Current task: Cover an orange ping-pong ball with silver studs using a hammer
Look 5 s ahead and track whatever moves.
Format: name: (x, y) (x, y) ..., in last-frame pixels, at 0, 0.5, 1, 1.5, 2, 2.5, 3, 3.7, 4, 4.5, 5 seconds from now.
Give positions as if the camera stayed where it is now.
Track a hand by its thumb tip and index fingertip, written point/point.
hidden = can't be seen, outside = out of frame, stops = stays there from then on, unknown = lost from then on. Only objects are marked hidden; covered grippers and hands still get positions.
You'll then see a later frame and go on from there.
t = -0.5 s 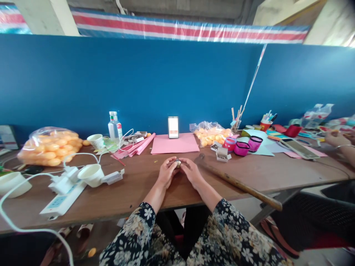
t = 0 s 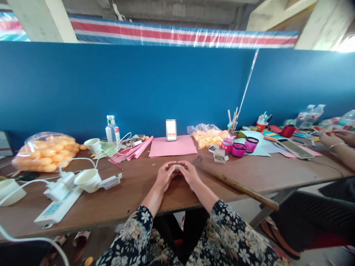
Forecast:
silver-studded ping-pong ball: (176, 168) (176, 166) (174, 164) (175, 165) (177, 166) (176, 166) (174, 163) (174, 161) (173, 161) (174, 163) (175, 163)
claw hammer with wooden handle: (232, 184) (232, 184) (231, 183) (214, 191) (212, 191) (212, 192) (209, 191) stops
right hand: (178, 165)/(178, 163) (181, 165)/(179, 161) (209, 174)/(206, 167) (197, 172)/(198, 172) (195, 172)/(193, 166) (196, 173)/(195, 169) (196, 171)/(196, 170) (194, 172)/(193, 167) stops

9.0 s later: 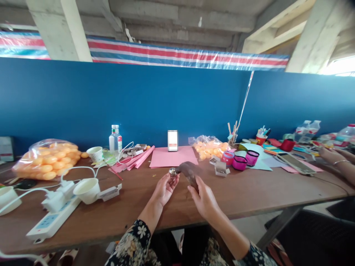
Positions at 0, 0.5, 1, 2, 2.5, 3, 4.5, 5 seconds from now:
claw hammer with wooden handle: (204, 206) (202, 207) (205, 204) (211, 205) (228, 198) (226, 190) (223, 191) (223, 191)
right hand: (192, 187)/(191, 178) (190, 187)/(189, 179) (192, 185)/(191, 177) (197, 186)/(194, 181) (201, 182)/(199, 175) (201, 179)/(201, 175) (218, 169)/(218, 167) unknown

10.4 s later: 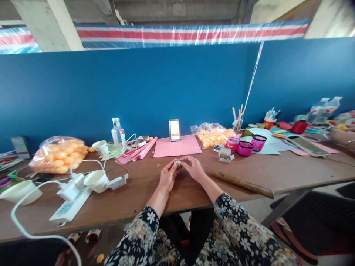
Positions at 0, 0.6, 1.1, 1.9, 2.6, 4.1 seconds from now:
silver-studded ping-pong ball: (177, 163) (175, 162) (173, 154) (173, 142) (175, 151) (174, 147)
claw hammer with wooden handle: (229, 180) (225, 177) (208, 167) (196, 151) stops
left hand: (176, 164)/(177, 160) (171, 157)/(174, 154) (170, 152)/(171, 149) (169, 141)/(171, 138) (173, 149)/(173, 147) (172, 148)/(172, 145)
right hand: (183, 162)/(181, 161) (197, 170)/(195, 162) (197, 156)/(197, 159) (191, 146)/(192, 150) (190, 152)/(188, 145) (190, 152)/(188, 146)

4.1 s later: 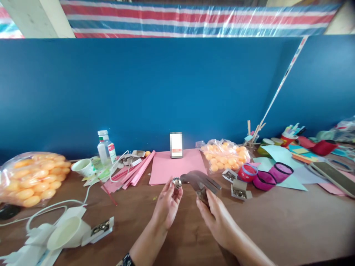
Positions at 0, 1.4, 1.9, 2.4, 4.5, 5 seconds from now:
silver-studded ping-pong ball: (177, 183) (177, 197) (177, 191) (182, 193) (161, 164) hidden
claw hammer with wooden handle: (214, 219) (231, 231) (233, 232) (235, 232) (225, 226) (224, 226)
left hand: (174, 185)/(173, 178) (171, 201)/(172, 185) (171, 191)/(175, 182) (176, 194)/(182, 193) (166, 165)/(163, 160) unknown
right hand: (200, 204)/(197, 190) (214, 220)/(206, 206) (214, 219)/(206, 205) (211, 211)/(205, 200) (206, 210)/(203, 195) (222, 221)/(219, 206)

